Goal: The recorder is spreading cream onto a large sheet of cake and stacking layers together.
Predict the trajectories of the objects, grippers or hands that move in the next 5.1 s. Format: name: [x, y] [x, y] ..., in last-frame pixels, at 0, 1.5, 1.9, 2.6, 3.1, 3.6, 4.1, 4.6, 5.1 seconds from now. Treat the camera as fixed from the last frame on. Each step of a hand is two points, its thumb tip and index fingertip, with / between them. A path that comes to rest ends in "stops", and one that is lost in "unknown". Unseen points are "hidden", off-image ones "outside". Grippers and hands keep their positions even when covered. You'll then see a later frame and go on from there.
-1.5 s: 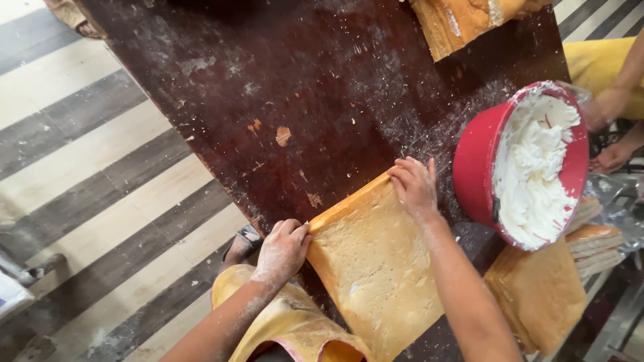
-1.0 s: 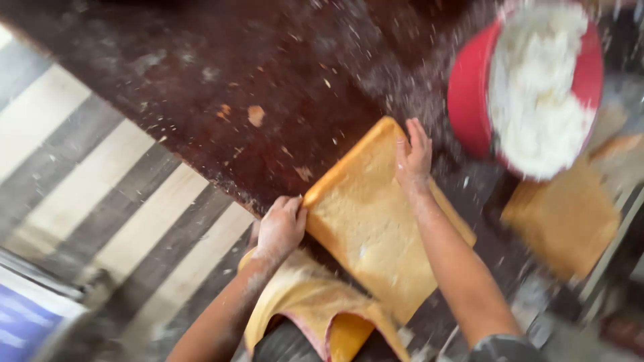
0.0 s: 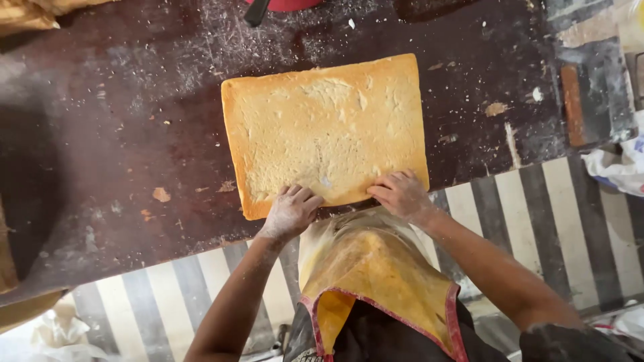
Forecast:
pale golden cake sheet: [325, 136] [402, 113] [392, 101] [341, 131] [328, 122] [331, 130] [344, 141] [354, 108] [354, 108]
left hand: [315, 210]/[318, 204] [400, 65]/[399, 61] [391, 62]/[390, 59] [302, 84]/[299, 77] [301, 113]/[294, 81] [276, 131]/[261, 101] [264, 184]/[255, 178] [288, 186]/[266, 166] [338, 106]/[327, 86]
right hand: [374, 197]/[370, 190] [415, 125]/[415, 111] [409, 124]/[410, 115] [345, 79]/[349, 67] [355, 134]/[358, 102] [399, 136]/[412, 112] [425, 137]/[432, 129] [381, 165]/[394, 133] [456, 108]/[461, 87]

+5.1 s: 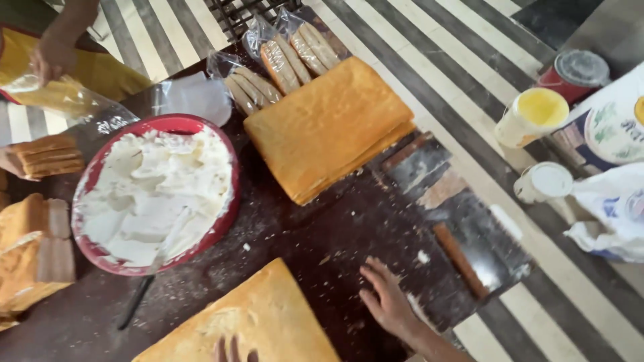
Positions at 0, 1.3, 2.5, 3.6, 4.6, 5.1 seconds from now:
golden-brown crusted cake sheet: [329, 126] [347, 115] outside [269, 358] outside [432, 314]
cake sheet with pale cut face: hidden hidden hidden hidden [272, 302] outside
left hand: [266, 326]/[250, 313] [309, 162]/[298, 152] outside outside outside outside/[326, 313]
right hand: [361, 296]/[360, 272] [394, 96]/[393, 94] [351, 339]/[351, 315] [353, 304]/[360, 287] [336, 335]/[338, 308] [513, 259]/[505, 236]

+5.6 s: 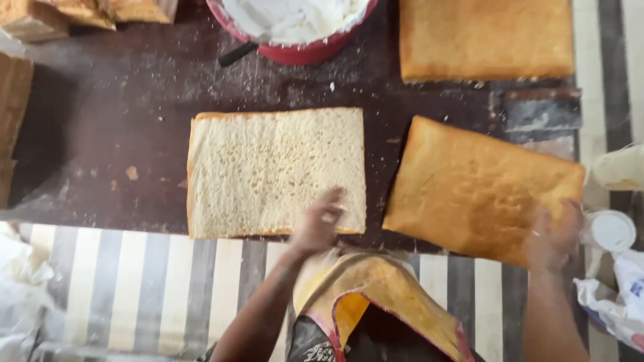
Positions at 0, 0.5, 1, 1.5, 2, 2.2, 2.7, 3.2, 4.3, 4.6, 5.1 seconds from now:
golden-brown crusted cake sheet: [483, 191] [460, 185] stops
cake sheet with pale cut face: [277, 173] [271, 172] [265, 170] [259, 174] [266, 174] [262, 171] [256, 165] [267, 163] stops
black-handled icing spatula: [252, 45] [252, 45] [252, 45] [252, 45] [252, 45] [252, 45] [252, 45] [252, 45] outside outside [269, 32]
left hand: [338, 212]/[337, 189] [192, 220]/[181, 215] [172, 221]/[170, 219] [165, 163]/[157, 156] [174, 122]/[173, 121] [172, 139]/[170, 135] [208, 226]/[207, 213] [232, 233]/[237, 220] outside outside [223, 31]/[238, 30]
right hand: [535, 210]/[556, 202] [341, 170]/[351, 152] [356, 186]/[361, 180] [338, 159]/[358, 145] [341, 161]/[357, 154] [336, 171]/[354, 163] [294, 229]/[291, 219] [292, 232]/[291, 219] [369, 128]/[370, 118] [367, 126]/[368, 117] [368, 121]/[368, 113]

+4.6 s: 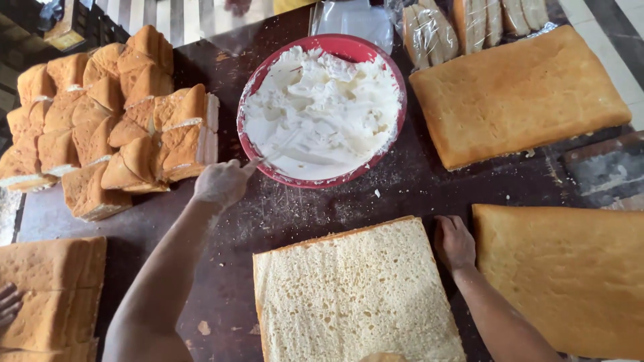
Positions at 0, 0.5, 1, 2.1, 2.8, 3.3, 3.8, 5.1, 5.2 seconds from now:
black-handled icing spatula: [270, 156] [326, 169] [340, 194] [330, 198] [357, 160] [334, 307] [319, 360] [383, 322] [390, 316]
left hand: [237, 172]/[256, 155] [291, 186]/[302, 178] [312, 246]/[314, 223] [318, 252]/[312, 228] [342, 190]/[342, 171] outside/[341, 358] outside outside/[380, 352] outside/[382, 352]
right hand: [440, 226]/[437, 217] [441, 222]/[438, 214] [440, 219]/[437, 212] [429, 223]/[426, 215] [430, 224]/[422, 216] [423, 221]/[419, 216] [436, 256]/[431, 244] [429, 243]/[419, 236] [430, 242]/[419, 236]

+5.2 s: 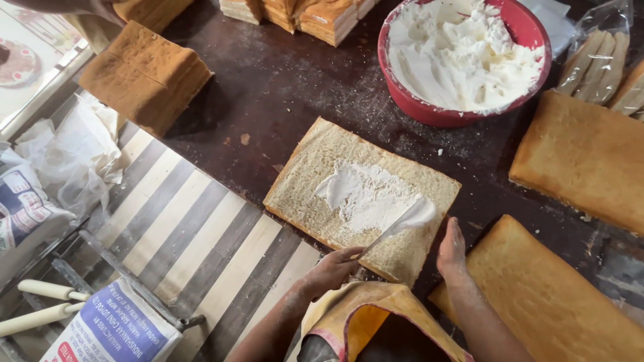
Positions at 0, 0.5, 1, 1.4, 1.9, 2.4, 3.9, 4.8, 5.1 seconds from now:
black-handled icing spatula: [384, 234] [304, 155] [366, 191] [304, 167] [376, 194] [439, 219] [252, 192] [294, 162] [283, 122]
left hand: [353, 263]/[361, 248] [285, 188]/[288, 174] [341, 223]/[347, 211] [290, 202]/[292, 190] [357, 229]/[360, 216] [404, 249]/[410, 234] [229, 234]/[243, 218] [261, 179]/[279, 168] [257, 148]/[268, 139]
right hand: [454, 219]/[447, 214] [459, 207]/[451, 197] [459, 197]/[454, 183] [448, 199]/[458, 182] [459, 194]/[462, 182] [491, 205]/[459, 185] [443, 252]/[444, 241] [436, 265]/[443, 255] [436, 267]/[443, 258]

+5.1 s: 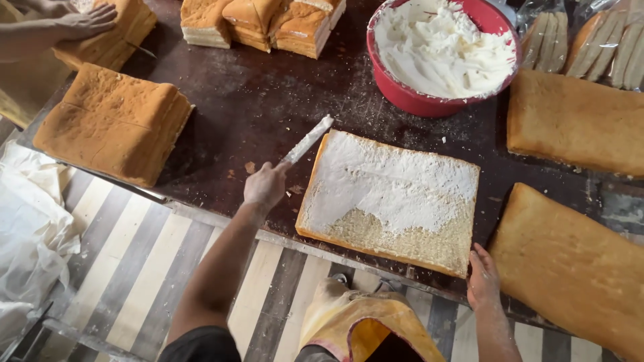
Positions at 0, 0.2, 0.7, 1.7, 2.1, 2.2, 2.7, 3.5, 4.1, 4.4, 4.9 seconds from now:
black-handled icing spatula: [304, 145] [323, 165] [364, 248] [445, 256] [477, 254] [479, 251] [475, 213] [471, 219] [453, 255] [386, 277] [479, 270]
left hand: [283, 176]/[290, 164] [297, 197]/[299, 183] [331, 272]/[338, 263] [413, 291]/[413, 277] [456, 292]/[452, 273] [456, 288]/[454, 268] [462, 247]/[457, 235] [454, 246]/[451, 232] [437, 306]/[436, 287] [365, 332]/[371, 306] [455, 319]/[453, 301]
right hand: [472, 254]/[473, 244] [472, 253]/[475, 243] [466, 254]/[462, 243] [521, 259]/[472, 239] [519, 243]/[472, 226] [519, 245]/[473, 229] [515, 242]/[474, 230] [513, 238]/[475, 230] [511, 235]/[468, 229] [515, 235]/[471, 227] [528, 240]/[476, 230]

